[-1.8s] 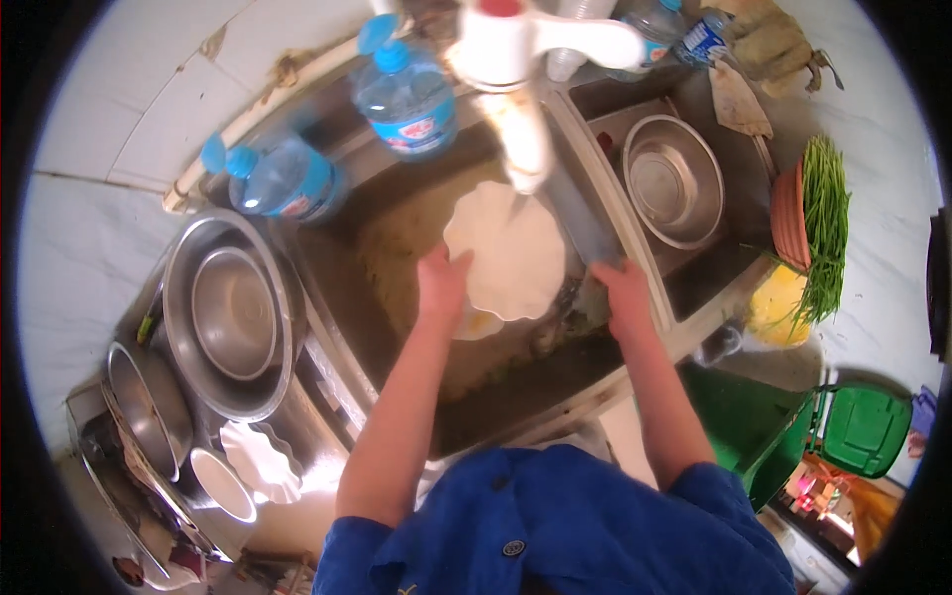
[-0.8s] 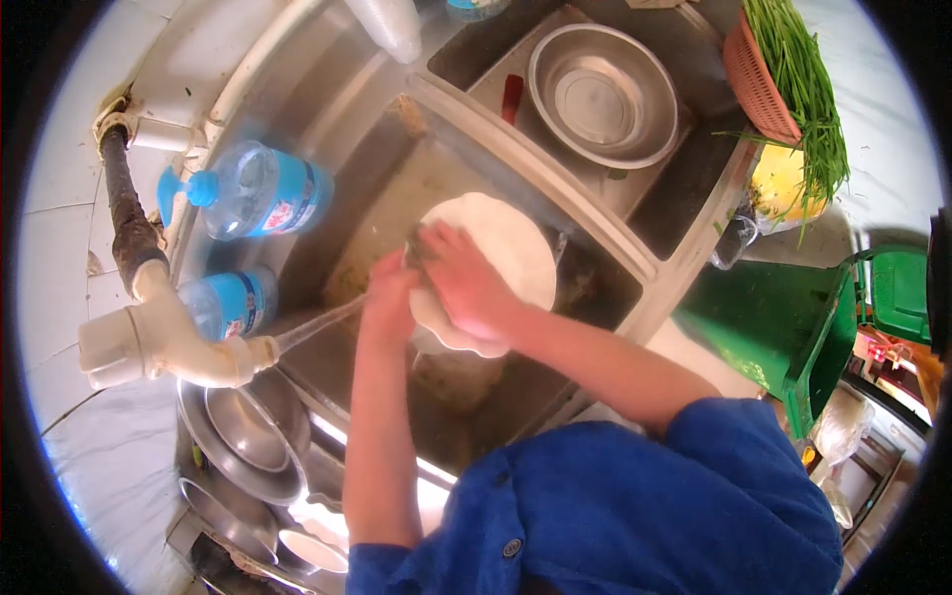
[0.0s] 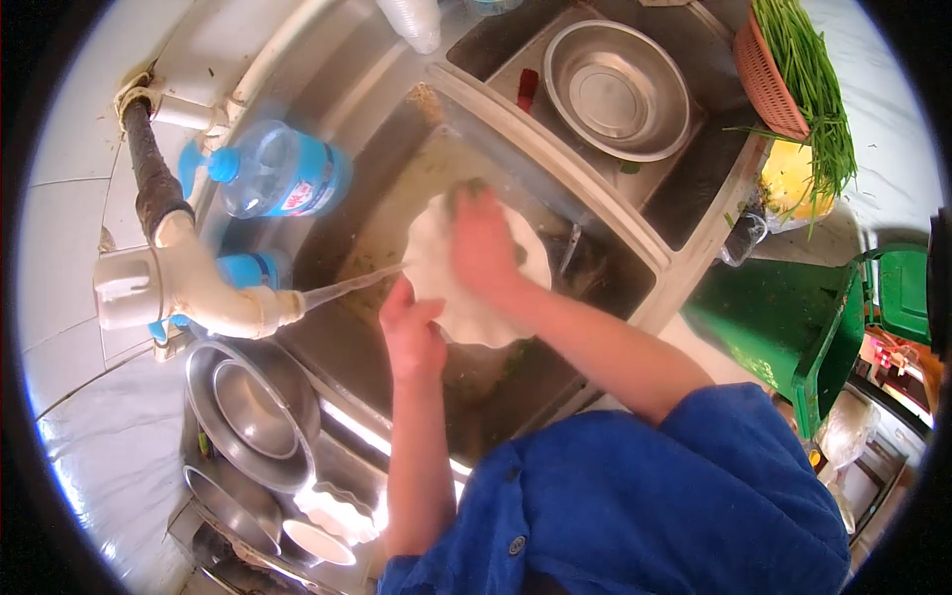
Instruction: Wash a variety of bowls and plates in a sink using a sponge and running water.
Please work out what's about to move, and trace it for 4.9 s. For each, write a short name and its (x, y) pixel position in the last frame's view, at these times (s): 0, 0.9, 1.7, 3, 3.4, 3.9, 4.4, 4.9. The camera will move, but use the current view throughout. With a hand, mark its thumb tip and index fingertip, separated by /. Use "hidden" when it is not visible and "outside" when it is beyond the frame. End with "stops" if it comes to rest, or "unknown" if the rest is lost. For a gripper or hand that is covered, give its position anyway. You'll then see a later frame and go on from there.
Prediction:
white scalloped bowl: (476, 271) (418, 268) (456, 269) (431, 270) (435, 283) (465, 319) (459, 321) (402, 202)
green scouring sponge: (470, 201) (436, 244) (430, 270) (396, 275) (391, 281) (439, 239) (432, 246) (465, 222)
left hand: (433, 300)/(427, 259) (399, 312)/(385, 283) (419, 313)/(409, 285) (418, 299)/(419, 281) (441, 328)/(431, 301) (468, 351)/(460, 323) (410, 330)/(410, 302) (400, 203)/(394, 194)
right hand: (457, 232)/(457, 200) (449, 272)/(448, 252) (414, 319)/(391, 305) (398, 319)/(397, 282) (392, 308)/(392, 279) (449, 253)/(443, 252) (442, 242)/(437, 238) (470, 227)/(473, 229)

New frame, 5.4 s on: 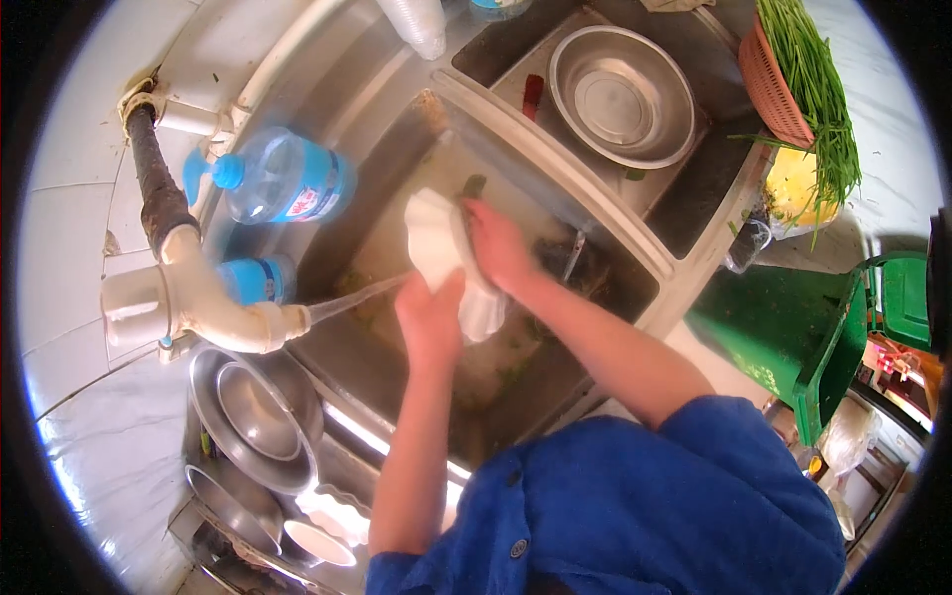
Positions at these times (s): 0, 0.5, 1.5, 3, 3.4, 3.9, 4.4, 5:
white scalloped bowl: (452, 263) (454, 305) (360, 536) (333, 514) stops
white scalloped bowl: (454, 317) (454, 317) (454, 317) (460, 364) (460, 319) (495, 297) (484, 267) (451, 270)
green scouring sponge: (472, 192) hidden hidden hidden (495, 282) (469, 221) (420, 249) (513, 230)
small white cup: hidden hidden (447, 302) (419, 358) (412, 343) stops
left hand: (452, 273)/(450, 258) (476, 368)/(472, 347) (350, 568)/(338, 557) (374, 434)/(362, 419) (415, 338)/(415, 318) (442, 297)/(442, 275) (413, 290)/(422, 272) (424, 307)/(416, 281)
right hand: (479, 224)/(477, 214) (473, 305)/(469, 278) (497, 324)/(509, 313) (495, 342)/(498, 337) (485, 246)/(483, 246) (448, 238)/(451, 226) (422, 280)/(417, 267) (520, 239)/(515, 230)

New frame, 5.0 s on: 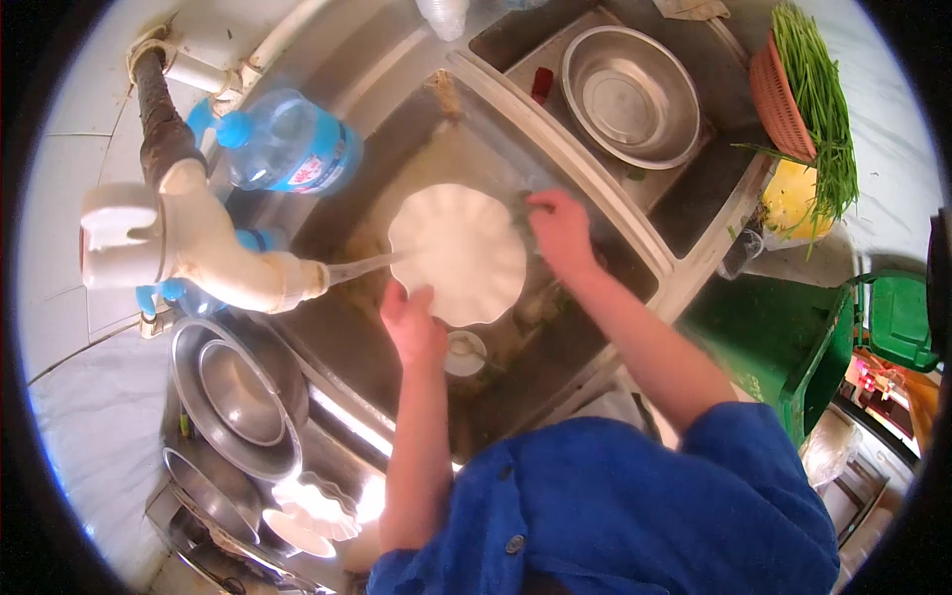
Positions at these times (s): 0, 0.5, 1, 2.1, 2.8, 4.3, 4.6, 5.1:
white scalloped bowl: (457, 254) (479, 262) (427, 258) (457, 251) (472, 312) (443, 333) (445, 328) (447, 343)
green scouring sponge: (524, 216) (467, 217) (525, 241) (476, 238) (427, 240) (393, 289) (389, 285) (421, 275)
left hand: (431, 288)/(423, 262) (450, 298)/(440, 268) (397, 300)/(386, 271) (470, 302)/(465, 278) (439, 299)/(447, 286) (422, 338)/(425, 321) (419, 340)/(422, 322) (422, 366)/(423, 347)
right hand: (531, 225)/(525, 217) (440, 240)/(438, 213) (529, 240)/(519, 229) (465, 245)/(477, 228) (430, 279)/(420, 268) (409, 321)/(398, 309) (400, 317)/(388, 307) (429, 276)/(428, 274)

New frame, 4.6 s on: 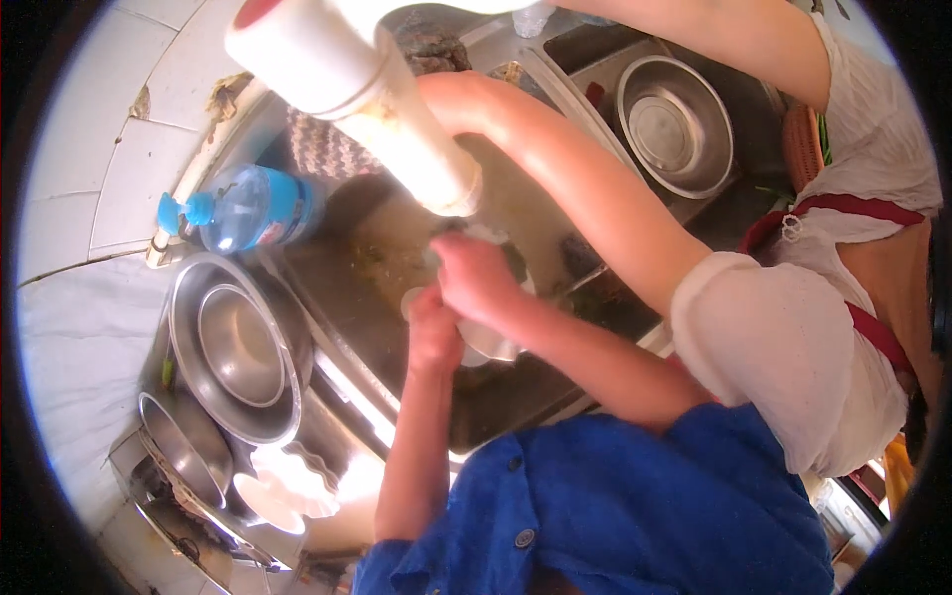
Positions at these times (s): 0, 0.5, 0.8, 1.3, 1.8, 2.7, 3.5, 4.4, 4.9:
white scalloped bowl: (485, 295) (479, 312) (479, 310) (497, 258) (523, 247) (507, 264) (518, 275) (516, 285) (501, 283)
green scouring sponge: (445, 237) (469, 238) (491, 225) (468, 242) (489, 171) (528, 193) (490, 203) (491, 212) (499, 208)
left hand: (465, 298)/(469, 281) (467, 324)/(470, 305) (456, 335)/(463, 309) (482, 277)/(480, 256) (496, 244)/(495, 230) (492, 284)/(494, 253) (515, 287)/(512, 266) (511, 303)/(508, 275) (495, 314)/(486, 279)
right hand: (450, 271)/(439, 259) (479, 239)/(475, 238) (493, 229)/(486, 234) (476, 269)/(469, 255) (496, 218)/(485, 199) (540, 206)/(537, 197) (500, 213)/(499, 199) (494, 215)/(500, 205) (507, 225)/(514, 210)

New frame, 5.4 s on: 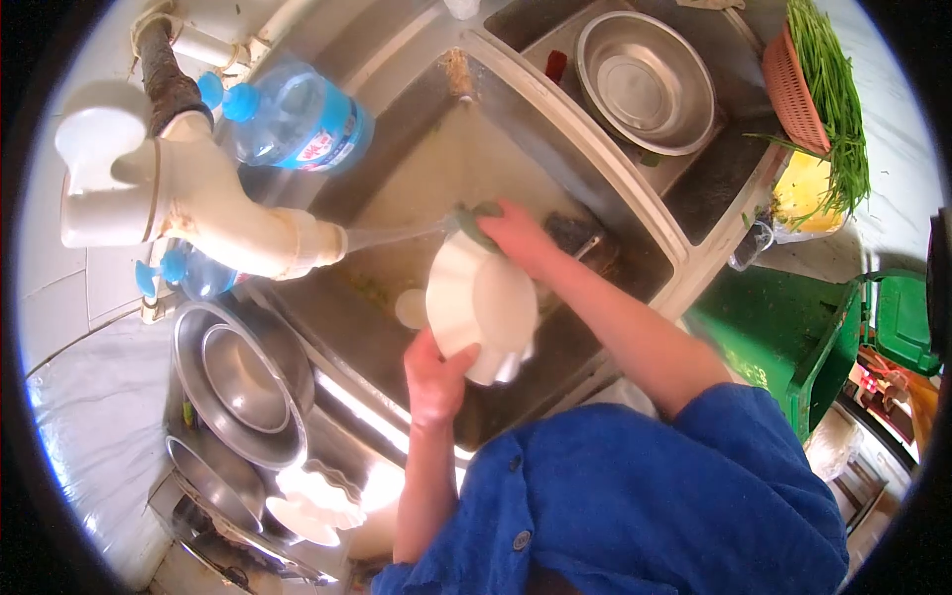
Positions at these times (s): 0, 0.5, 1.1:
white scalloped bowl: (480, 305) (479, 309) (464, 266)
green scouring sponge: (476, 223) (441, 236) (435, 181)
left hand: (472, 347)/(463, 313) (458, 311)/(459, 286) (449, 265)/(449, 245)
right hand: (476, 220)/(480, 213) (443, 250)/(453, 223) (449, 198)/(457, 184)

